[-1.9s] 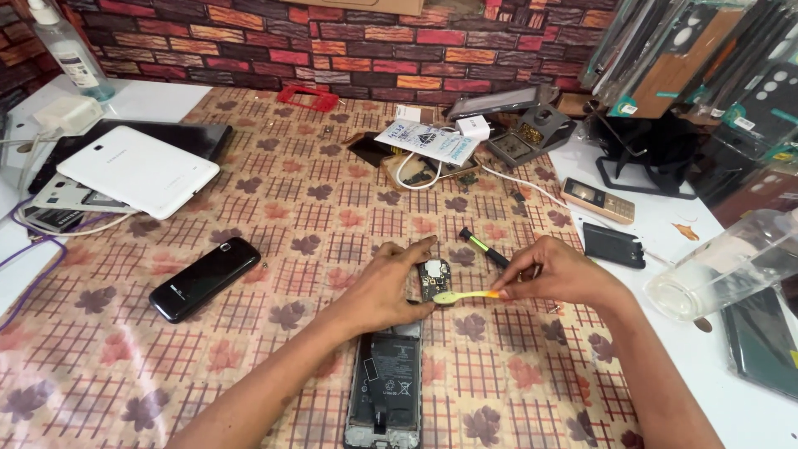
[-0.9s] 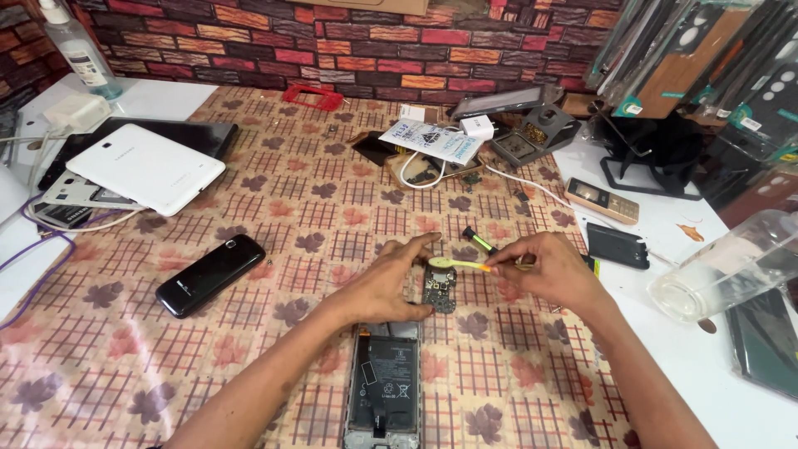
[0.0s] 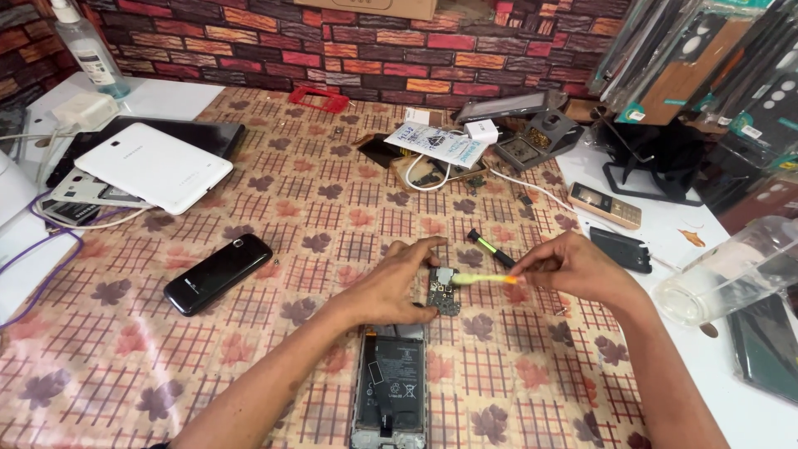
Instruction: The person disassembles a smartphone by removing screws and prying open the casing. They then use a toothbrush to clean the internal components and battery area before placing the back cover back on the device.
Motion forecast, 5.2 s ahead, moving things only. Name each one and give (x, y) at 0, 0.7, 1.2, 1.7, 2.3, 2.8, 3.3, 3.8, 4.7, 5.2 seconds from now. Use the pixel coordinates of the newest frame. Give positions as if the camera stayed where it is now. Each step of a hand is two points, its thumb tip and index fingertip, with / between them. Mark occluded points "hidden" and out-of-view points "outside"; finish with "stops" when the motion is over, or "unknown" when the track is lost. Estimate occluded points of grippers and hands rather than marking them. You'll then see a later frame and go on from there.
yellow and orange toothbrush: (510, 279) (485, 284) (491, 292) (494, 295) (507, 299) (502, 295) (490, 295) (484, 296) (496, 267) (512, 279)
left hand: (435, 324)/(441, 237) (431, 313)/(442, 240) (411, 291)/(433, 284) (409, 290)/(436, 284) (418, 291)/(431, 287) (418, 295)/(430, 286) (412, 290)/(432, 286) (443, 313)/(442, 234) (437, 328)/(433, 224) (435, 329)/(434, 226)
right hand: (525, 282)/(510, 273) (505, 287)/(491, 281) (508, 291)/(495, 287) (501, 296)/(491, 291) (522, 294)/(507, 290) (512, 297)/(499, 291) (503, 294)/(491, 289) (490, 297)/(479, 292) (509, 267)/(497, 259) (522, 283)/(510, 276)

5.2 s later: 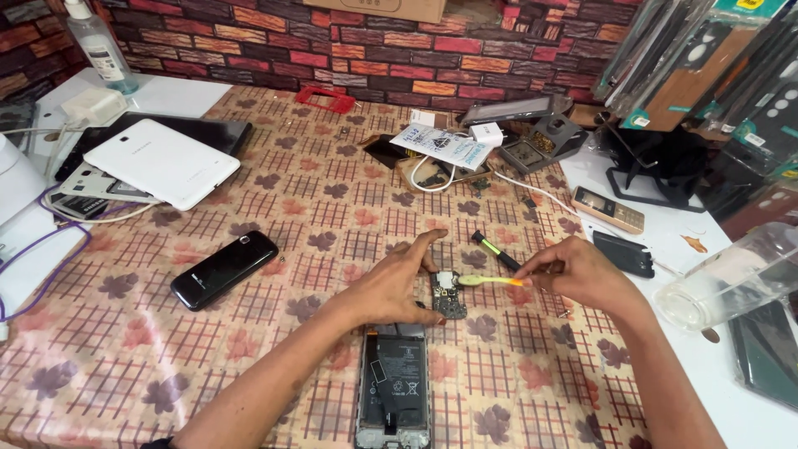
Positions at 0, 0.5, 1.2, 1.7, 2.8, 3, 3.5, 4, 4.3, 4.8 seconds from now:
yellow and orange toothbrush: (516, 282) (494, 285) (492, 276) (502, 262) (496, 277) (497, 273) (495, 277) (493, 290) (498, 296) (469, 289)
small phone circuit board: (448, 294) (447, 294) (449, 294) (437, 273) (439, 291) stops
left hand: (439, 329)/(439, 227) (438, 330)/(440, 227) (441, 325)/(445, 236) (419, 263)/(431, 251) (438, 326)/(432, 263) stops
right hand: (526, 285)/(514, 278) (507, 285)/(495, 282) (508, 278)/(493, 271) (516, 267)/(505, 256) (512, 279)/(502, 272) (517, 275)/(506, 265) (510, 279)/(503, 276) (510, 290)/(495, 283) (507, 298)/(495, 291) (487, 286)/(471, 281)

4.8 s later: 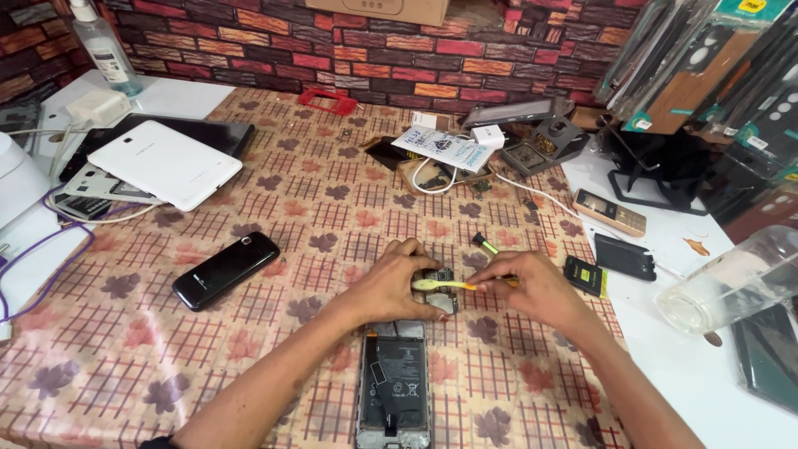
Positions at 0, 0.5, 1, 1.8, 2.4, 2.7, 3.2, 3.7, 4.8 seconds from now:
yellow and orange toothbrush: (471, 287) (512, 257) (495, 270) stops
small phone circuit board: (440, 291) (444, 291) (442, 291) (476, 302) (436, 327) (435, 330) (438, 298) (432, 330) (427, 335)
opened smartphone with exposed battery: (395, 379) (395, 379) (408, 373) (429, 378) (428, 385) stops
left hand: (439, 326)/(435, 266) (435, 287)/(430, 261) (377, 347)/(401, 306) (393, 334)/(415, 306) (391, 345)/(400, 329) (389, 347)/(400, 333) (442, 324)/(448, 275) (406, 336)/(424, 307) (396, 345)/(415, 313)
right hand: (490, 285)/(474, 281) (527, 266)/(511, 246) (448, 298)/(437, 274) (474, 321)/(460, 256) (438, 331)/(421, 299) (438, 343)/(416, 294) (447, 318)/(436, 284) (448, 345)/(427, 304) (445, 344)/(425, 326)

